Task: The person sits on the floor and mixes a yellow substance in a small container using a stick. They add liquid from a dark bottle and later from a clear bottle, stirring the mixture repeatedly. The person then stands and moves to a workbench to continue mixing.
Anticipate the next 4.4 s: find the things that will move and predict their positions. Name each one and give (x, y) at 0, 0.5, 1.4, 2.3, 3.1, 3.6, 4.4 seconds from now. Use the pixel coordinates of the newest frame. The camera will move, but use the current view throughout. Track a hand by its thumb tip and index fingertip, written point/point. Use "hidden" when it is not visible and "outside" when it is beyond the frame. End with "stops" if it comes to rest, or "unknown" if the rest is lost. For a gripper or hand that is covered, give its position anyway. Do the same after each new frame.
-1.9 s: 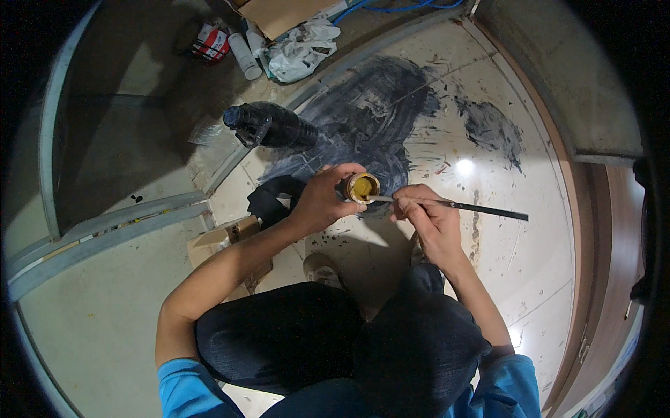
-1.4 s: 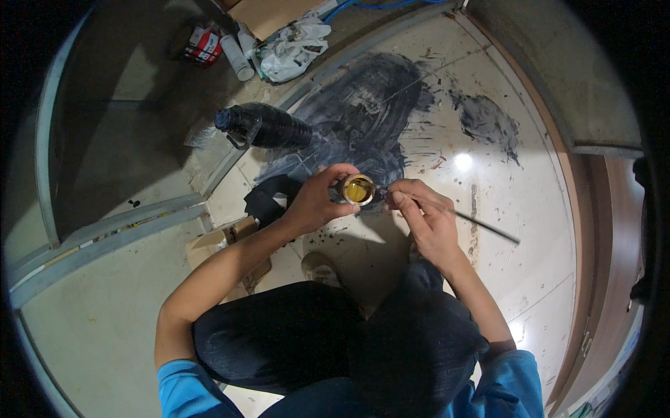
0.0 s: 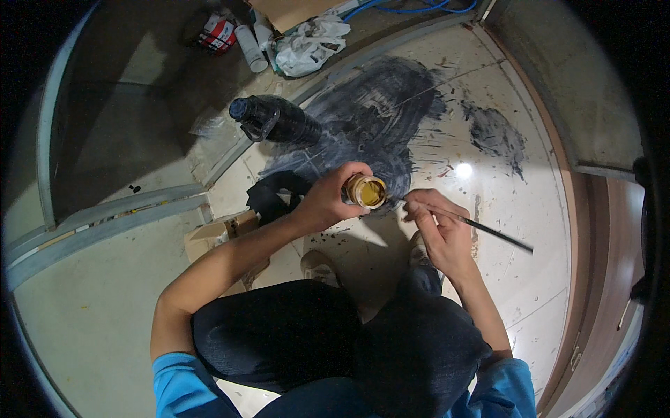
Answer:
long flat stirring stick: (459, 217) (471, 209) (491, 207) (478, 221) (517, 239) (492, 229) (462, 174)
left hand: (366, 214)/(369, 175) (365, 212)/(371, 175) (364, 215)/(368, 179) (368, 214)/(370, 178) (369, 199)/(373, 167) (370, 211)/(373, 177) (370, 201)/(372, 166)
right hand: (413, 205)/(405, 207) (417, 208)/(407, 207) (416, 204)/(405, 207) (419, 205)/(410, 204) (430, 212)/(422, 205) (422, 207)/(412, 205) (426, 181)/(414, 180)

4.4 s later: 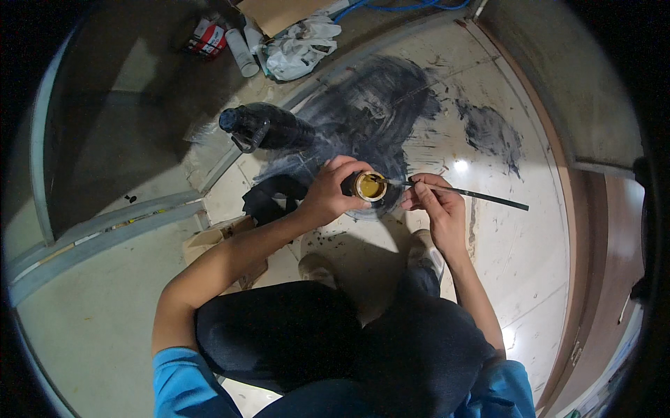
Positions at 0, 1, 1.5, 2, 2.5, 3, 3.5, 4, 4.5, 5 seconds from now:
small jar of yellow paste: (367, 185) (365, 160) stops
long flat stirring stick: (452, 190) (416, 134) (422, 135) stops
dark plastic bottle with handle: (267, 126) (267, 126) (276, 128) (278, 121) (295, 134) (319, 190) (323, 203) (329, 202) (329, 202) (299, 175)
dark bottle cap: (228, 119) (228, 119) (231, 121) (161, 153) (185, 158) (182, 248) (301, 207) (337, 205) (353, 207) (330, 184)
left hand: (365, 204)/(366, 170) (341, 189)/(330, 169) (309, 155)/(269, 116) (313, 142)/(280, 105) (318, 166)/(295, 124) (315, 222)/(321, 181) (318, 235)/(329, 187) (315, 234)/(323, 184) (312, 231)/(322, 184) (313, 203)/(307, 157)
right hand: (421, 185)/(408, 183) (393, 150)/(393, 141) (375, 194)/(380, 202) (253, 110)/(261, 90) (280, 119)/(283, 96) (350, 180)/(322, 163) (371, 197)/(374, 163) (368, 201)/(374, 170) (371, 202)/(377, 170) (381, 175)/(388, 143)

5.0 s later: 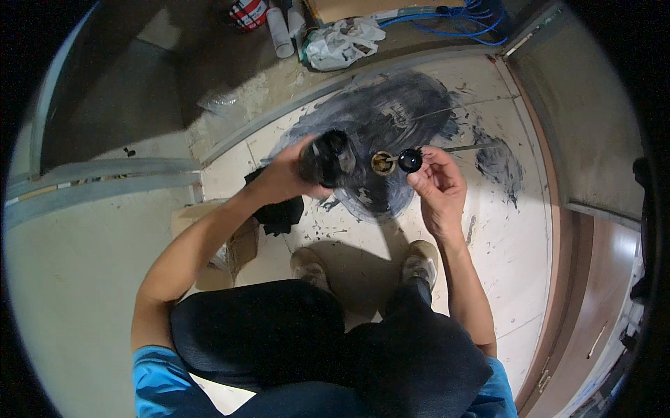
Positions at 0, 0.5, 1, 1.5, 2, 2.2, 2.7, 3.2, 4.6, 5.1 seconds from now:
dark plastic bottle with handle: (326, 161) (299, 137) (303, 134) (304, 135) (304, 135) (304, 136) (314, 135) (333, 134) (326, 138) (326, 139)
dark bottle cap: (410, 160) (398, 155) (390, 157) (388, 156) (386, 157) (387, 154) (390, 145) (292, 101) (225, 144) (232, 140)
left hand: (326, 194)/(329, 147) (315, 165)/(308, 128) (319, 163)/(308, 126) (319, 163)/(308, 125) (320, 164)/(306, 122) (321, 164)/(308, 124) (328, 169)/(313, 126) (343, 165)/(325, 115) stops
right hand: (407, 177)/(418, 149) (407, 169)/(414, 147) (405, 171)/(410, 148) (405, 170)/(409, 147) (405, 171)/(408, 149) (406, 166)/(411, 144) (417, 159)/(421, 132) (355, 120)/(351, 84) (335, 124)/(308, 113) (316, 134)/(330, 108)

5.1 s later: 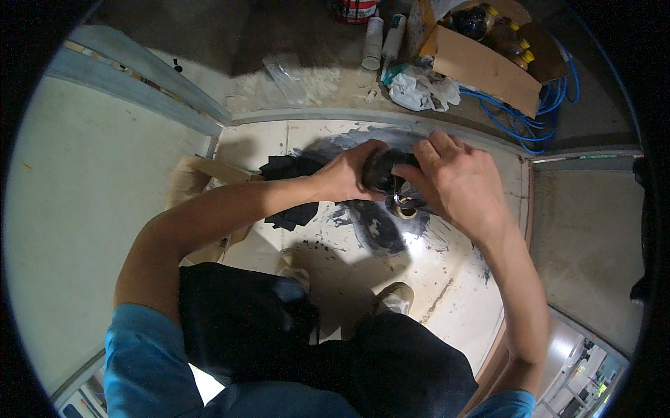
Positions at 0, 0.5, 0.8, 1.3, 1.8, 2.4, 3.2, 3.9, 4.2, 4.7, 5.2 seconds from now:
small jar of yellow paste: (405, 208) (405, 208) (405, 208) (405, 208) (405, 208) (405, 207) (413, 219) (409, 226) (409, 229) (405, 231) (401, 233)
long flat stirring stick: (445, 217) (445, 217) (445, 217) (445, 217) (475, 225) (481, 226) (516, 269) (508, 283) (512, 285) (507, 291) (505, 284)
dark plastic bottle with handle: (389, 171) (387, 163) (380, 116) (388, 120) (382, 120) stops
dark bottle cap: (415, 163) (428, 159) (395, 96) (415, 107) (409, 100) stops
left hand: (382, 202)/(387, 149) (381, 192)/(382, 141) (382, 150)/(369, 110) (384, 149)/(367, 98) (362, 155)/(342, 125) (392, 222)/(404, 197) (388, 227)/(406, 204) (380, 232)/(404, 210) (380, 234)/(402, 211) (377, 235)/(398, 214) (372, 238)/(394, 216)
right hand: (406, 171)/(426, 157) (407, 162)/(430, 150) (466, 178)/(464, 181) (439, 223)/(442, 216) (430, 213)/(425, 210) (428, 218)/(426, 212) (443, 244)/(434, 238) (437, 252)/(427, 251) (439, 254)/(426, 249) (435, 257)/(424, 255) (433, 258)/(420, 255)

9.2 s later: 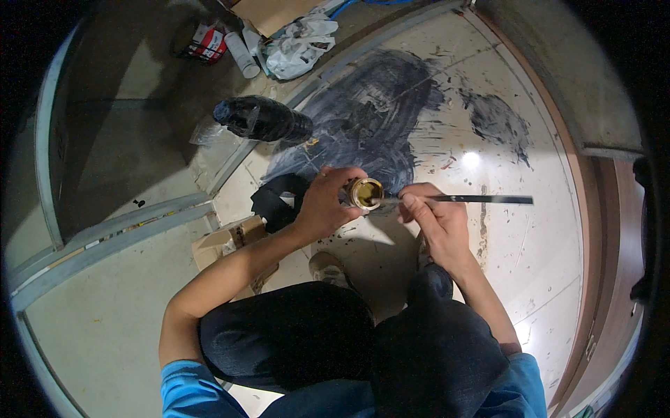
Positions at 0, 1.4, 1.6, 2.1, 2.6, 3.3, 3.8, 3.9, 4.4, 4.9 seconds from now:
small jar of yellow paste: (365, 194) (366, 197) (367, 198) (368, 199) (371, 175) (357, 181) (288, 203) (276, 212) (258, 232) (251, 220)
long flat stirring stick: (452, 199) (450, 203) (448, 204) (455, 199) (476, 217) (414, 202) (109, 225) stops
dark plastic bottle with handle: (263, 119) (263, 119) (263, 119) (263, 119) (263, 119) (263, 119) (263, 119) (262, 119) (235, 101) outside
dark bottle cap: (221, 111) (221, 111) (221, 111) (221, 111) (221, 111) (221, 111) (221, 111) (222, 114) (170, 91) hidden
left hand: (361, 211)/(361, 177) (362, 218)/(366, 181) (361, 217)/(365, 180) (361, 214)/(364, 183) (372, 195)/(369, 153) (365, 202)/(355, 162) (308, 218)/(283, 185) (296, 227)/(269, 197) (275, 240)/(248, 222) (272, 228)/(241, 207)
right hand: (409, 198)/(402, 199) (410, 202)/(404, 205) (409, 203)/(402, 211) (414, 201)/(406, 202) (424, 191)/(418, 180) (395, 190)/(395, 171) (281, 106)/(298, 114) (266, 103)/(284, 111) (205, 39)/(214, 43) unknown

